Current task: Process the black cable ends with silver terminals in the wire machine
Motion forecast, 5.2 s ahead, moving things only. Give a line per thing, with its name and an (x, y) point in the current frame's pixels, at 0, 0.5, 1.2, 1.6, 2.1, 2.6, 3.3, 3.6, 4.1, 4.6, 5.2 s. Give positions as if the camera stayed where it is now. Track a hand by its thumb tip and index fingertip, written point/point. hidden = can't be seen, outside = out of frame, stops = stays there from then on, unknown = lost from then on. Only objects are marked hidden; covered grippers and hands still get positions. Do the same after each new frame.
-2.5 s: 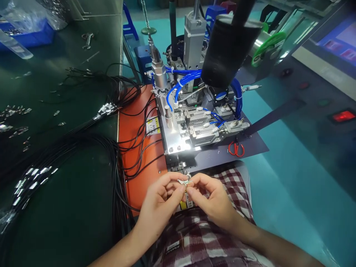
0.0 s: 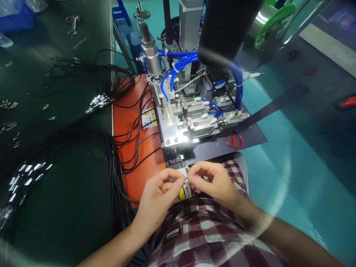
black cable with stripped wire ends: (185, 178) (185, 180) (189, 187) (189, 184) (182, 178) (182, 178) (182, 171) (180, 164) (180, 157) stops
left hand: (186, 177)/(184, 183) (187, 177)/(184, 183) (190, 187)/(186, 191) (191, 185)/(187, 190) (184, 175)/(181, 181) (184, 175)/(180, 183) (180, 182)/(188, 181) (176, 167)/(179, 165) (172, 165)/(180, 159) stops
right hand: (188, 178)/(190, 181) (186, 180)/(189, 181) (190, 185)/(192, 189) (187, 180)/(191, 182) (184, 175)/(186, 178) (184, 171)/(186, 177) (182, 170)/(188, 176) (186, 158)/(191, 163) (183, 154)/(188, 159) stops

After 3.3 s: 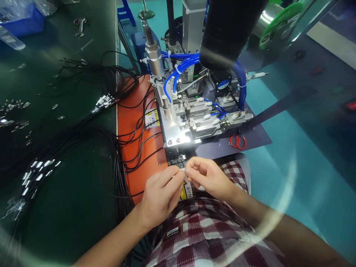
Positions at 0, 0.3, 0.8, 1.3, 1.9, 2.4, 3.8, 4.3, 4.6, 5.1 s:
black cable with stripped wire ends: (184, 171) (182, 164) (182, 158) stops
left hand: (182, 182)/(189, 181) (178, 167)/(181, 165) (174, 164)/(182, 159) stops
right hand: (183, 170)/(189, 176) (187, 159)/(192, 163) (185, 154)/(190, 160) (185, 154)/(189, 159) (185, 154)/(189, 159) (187, 155)/(189, 159) (184, 153)/(190, 162) (184, 153)/(189, 160) (184, 154)/(189, 162) (183, 162)/(187, 167)

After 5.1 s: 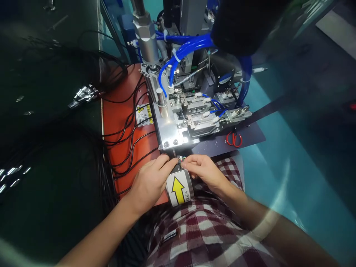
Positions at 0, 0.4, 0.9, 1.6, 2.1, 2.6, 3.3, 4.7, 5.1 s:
right hand: (180, 165)/(184, 170) (187, 161)/(186, 165) (185, 156)/(188, 162) (180, 155)/(182, 158) (185, 156)/(186, 159) (185, 153)/(185, 161) (182, 154)/(186, 162) (183, 157)/(187, 162) (184, 151)/(187, 161)

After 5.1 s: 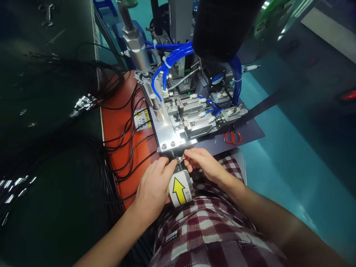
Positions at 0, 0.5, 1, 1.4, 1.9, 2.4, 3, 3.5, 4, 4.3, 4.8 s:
black cable with stripped wire ends: (178, 160) (178, 161) (179, 159) (180, 159) (179, 159) (162, 169) hidden hidden hidden hidden hidden
black cable with stripped wire ends: hidden hidden hidden hidden hidden hidden hidden hidden (176, 195) (189, 195) (179, 188)
left hand: (168, 173)/(176, 162) (168, 173)/(176, 162) (168, 172)/(178, 161) (170, 172)/(177, 160) (170, 171)/(179, 161) (152, 202)/(148, 179) (146, 177)/(146, 160) (115, 242)/(139, 234) (158, 198)/(170, 188) (171, 209)/(182, 197) (183, 196)/(183, 187)
right hand: (182, 152)/(186, 161) (180, 156)/(187, 163) (181, 154)/(185, 161) (183, 155)/(185, 160) (181, 154)/(185, 161) (181, 157)/(185, 162) (217, 152)/(211, 155) (207, 217)/(209, 222) (204, 209)/(189, 191) (212, 187)/(212, 186) (184, 185)/(185, 187)

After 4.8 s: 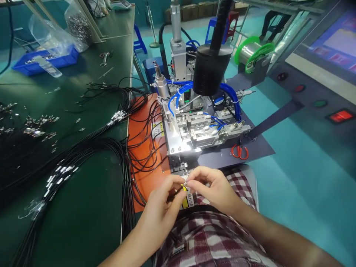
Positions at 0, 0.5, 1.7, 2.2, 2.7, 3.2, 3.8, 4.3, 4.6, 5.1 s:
black cable with stripped wire ends: (183, 185) (184, 177) (185, 178) (184, 178) (186, 178) (185, 175) (186, 176) stops
left hand: (186, 192)/(186, 185) (184, 177)/(185, 169) (187, 179)/(185, 179) (184, 174)/(182, 180) (190, 177)/(187, 180) (185, 172)/(184, 178) (186, 175)/(185, 181) (186, 177)/(185, 181) (186, 177)/(185, 181) (186, 177)/(185, 178)
right hand: (187, 182)/(188, 185) (189, 172)/(191, 177) (189, 181)/(191, 186) (188, 182)/(190, 187) (191, 180)/(192, 186) (190, 176)/(189, 178) (188, 174)/(190, 178) (192, 183)/(190, 184) (190, 179)/(191, 180) (187, 179)/(189, 181)

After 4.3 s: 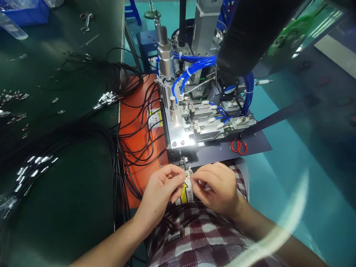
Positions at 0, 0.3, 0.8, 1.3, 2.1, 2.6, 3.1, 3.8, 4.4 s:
right hand: (194, 180)/(191, 181) (192, 176)/(193, 177) (189, 176)/(191, 178) (187, 176)/(191, 178) (187, 175)/(189, 178) (189, 179)/(189, 182) (191, 176)/(191, 180) (194, 180)/(192, 184) (193, 177)/(195, 182)

